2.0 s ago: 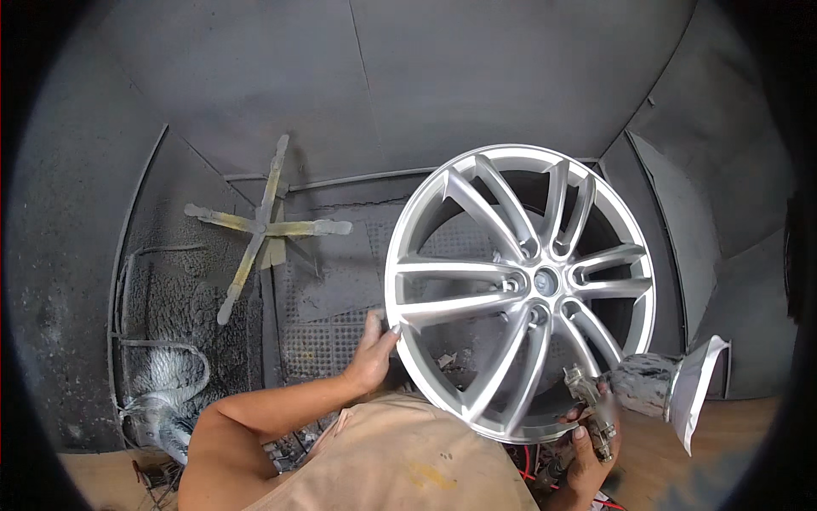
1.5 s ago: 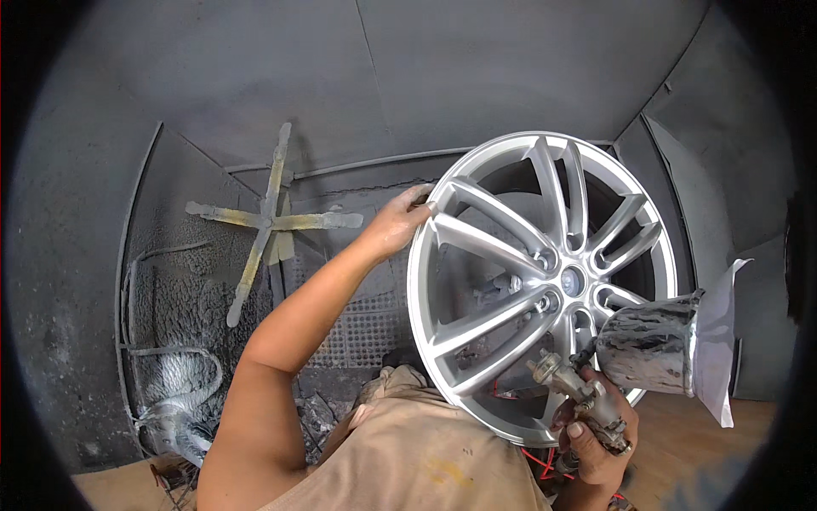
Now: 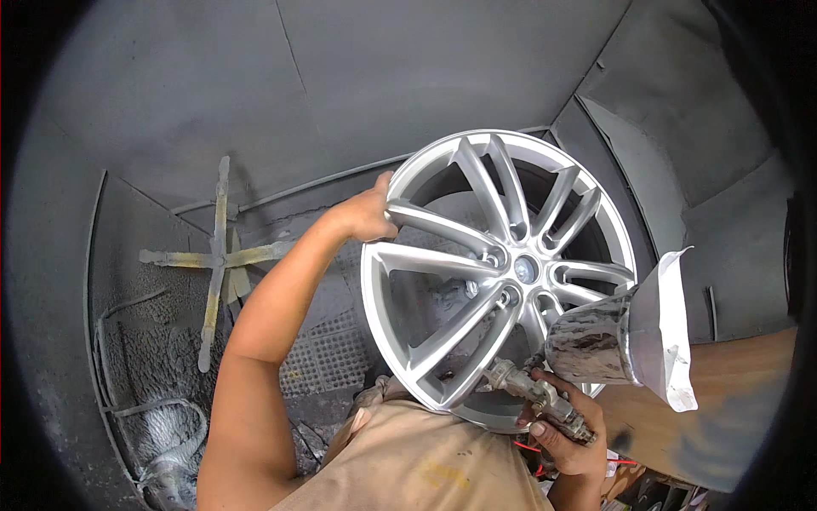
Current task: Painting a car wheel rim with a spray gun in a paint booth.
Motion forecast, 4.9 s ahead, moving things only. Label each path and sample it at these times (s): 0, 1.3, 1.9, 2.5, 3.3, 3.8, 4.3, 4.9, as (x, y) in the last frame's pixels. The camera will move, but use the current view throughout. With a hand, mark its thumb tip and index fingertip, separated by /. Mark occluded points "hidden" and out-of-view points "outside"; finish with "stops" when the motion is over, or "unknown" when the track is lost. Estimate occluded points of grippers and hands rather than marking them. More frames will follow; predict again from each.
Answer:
silver alloy wheel rim: (525, 270) (531, 278) (528, 273) (532, 270) (545, 267) stops
spray gun with paint cup and paper filter: (580, 368) (569, 380) (574, 385) (569, 390) (571, 393) (561, 398) stops
left hand: (390, 231)/(384, 172) (438, 215)/(427, 191) (431, 207)/(416, 194) (418, 243)/(412, 205) (429, 353)/(436, 336) (430, 385)/(443, 357) (439, 385)/(450, 349) (436, 385)/(437, 348)
right hand: (529, 427)/(538, 377) (541, 419)/(540, 386) (543, 416)/(546, 386) (540, 420)/(541, 392) (537, 424)/(541, 392) (533, 430)/(533, 402) (530, 429)/(531, 399) (535, 425)/(531, 409)

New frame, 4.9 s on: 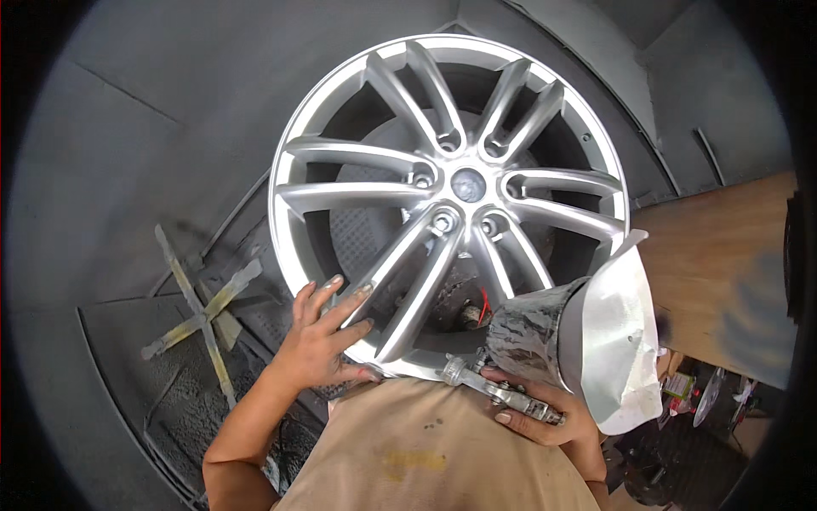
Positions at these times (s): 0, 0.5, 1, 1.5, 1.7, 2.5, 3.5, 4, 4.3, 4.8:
silver alloy wheel rim: (467, 185) (467, 185) (477, 187) (477, 185) (460, 179) (446, 179) stops
spray gun with paint cup and paper filter: (536, 365) (544, 366) (575, 348) (651, 265) (669, 193) (641, 58) (628, 81) (628, 88) (627, 89) (639, 106)
left hand: (376, 378)/(364, 334) (375, 370)/(362, 328) (372, 359)/(357, 318) (338, 350)/(309, 342) (363, 340)/(346, 327) (355, 327)/(329, 334) (353, 292)/(330, 314) (344, 307)/(337, 318) (346, 292)/(331, 313) (323, 318)/(328, 307)
right hand: (499, 418)/(492, 394) (498, 412)/(494, 387) (539, 398)/(538, 349) (640, 314)/(624, 258) (643, 223)/(639, 179) (628, 86)/(622, 62) (617, 115)/(607, 89) (618, 125)/(607, 98) (619, 125)/(609, 101) (629, 140)/(620, 117)

